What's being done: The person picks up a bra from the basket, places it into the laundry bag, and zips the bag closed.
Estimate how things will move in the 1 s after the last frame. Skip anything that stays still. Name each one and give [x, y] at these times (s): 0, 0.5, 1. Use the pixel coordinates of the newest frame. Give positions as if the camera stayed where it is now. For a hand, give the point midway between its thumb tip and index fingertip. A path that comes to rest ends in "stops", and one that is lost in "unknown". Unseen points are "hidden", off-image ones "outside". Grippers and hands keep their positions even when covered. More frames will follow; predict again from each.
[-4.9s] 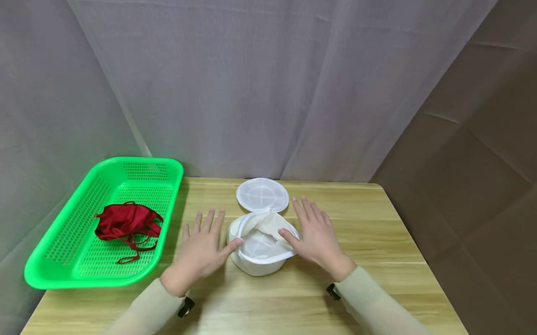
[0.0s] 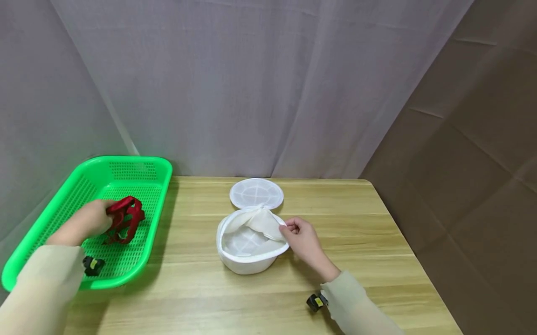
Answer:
red bra: [125, 218] [142, 192] [163, 181]
left hand: [127, 216] [147, 192] [166, 184]

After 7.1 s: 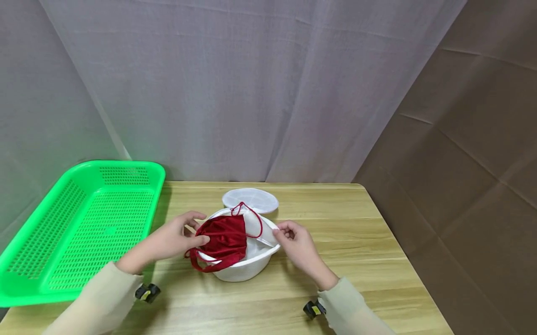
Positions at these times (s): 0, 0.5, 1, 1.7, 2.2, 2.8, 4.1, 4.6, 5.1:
red bra: [223, 239] [221, 239] [219, 239] [228, 239] [235, 242] [227, 243] [233, 247] [235, 251] [226, 240]
left hand: [218, 229] [208, 242] [208, 239] [233, 229] [240, 251] [220, 235] [233, 252] [234, 247] [219, 227]
right hand: [283, 231] [283, 231] [282, 232] [275, 233] [271, 233] [276, 234] [275, 235] [278, 235] [279, 234]

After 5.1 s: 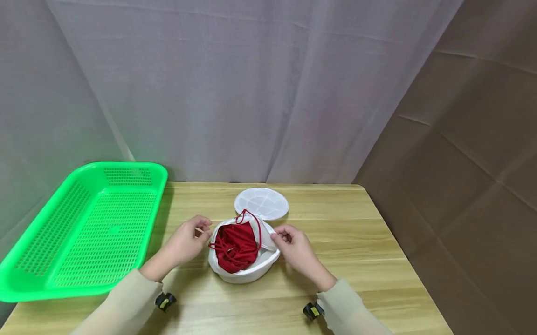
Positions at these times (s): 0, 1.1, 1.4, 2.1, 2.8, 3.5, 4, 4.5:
red bra: [236, 247] [236, 247] [236, 247] [236, 247] [226, 242] [230, 240] [231, 243] [226, 243]
white mesh laundry bag with lid: [244, 250] [239, 244] [236, 241] [236, 245] stops
left hand: [221, 227] [216, 220] [206, 217] [206, 224] [214, 239] [231, 242] [233, 230] [237, 206]

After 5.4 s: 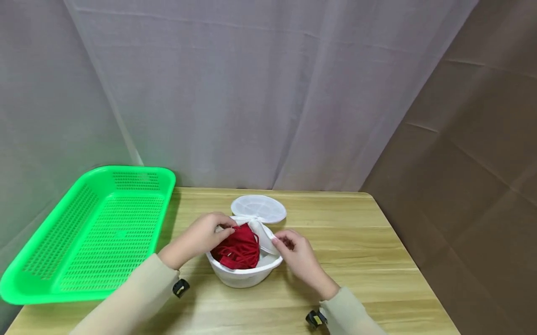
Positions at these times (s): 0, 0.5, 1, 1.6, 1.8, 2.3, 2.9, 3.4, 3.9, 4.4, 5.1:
red bra: [237, 248] [239, 249] [239, 248] [241, 247] [241, 247] [238, 248] [236, 249] [236, 258] [233, 262] stops
left hand: [245, 229] [242, 239] [242, 257] [242, 258] [242, 255] [240, 248] [236, 229] [237, 238] [234, 219] [231, 212] [232, 209]

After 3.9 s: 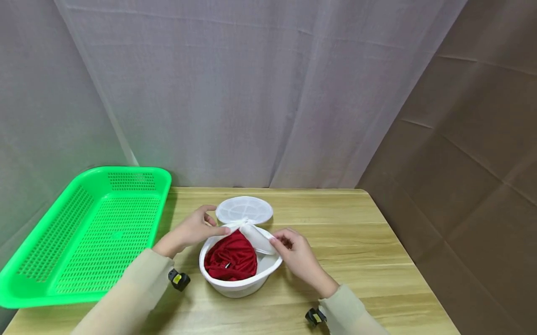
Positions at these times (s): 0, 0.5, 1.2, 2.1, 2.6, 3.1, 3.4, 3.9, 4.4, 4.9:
left hand: [231, 218] [228, 211] [228, 208] [224, 202] [224, 205] [223, 210] [221, 214] [220, 228] [216, 241] [224, 231]

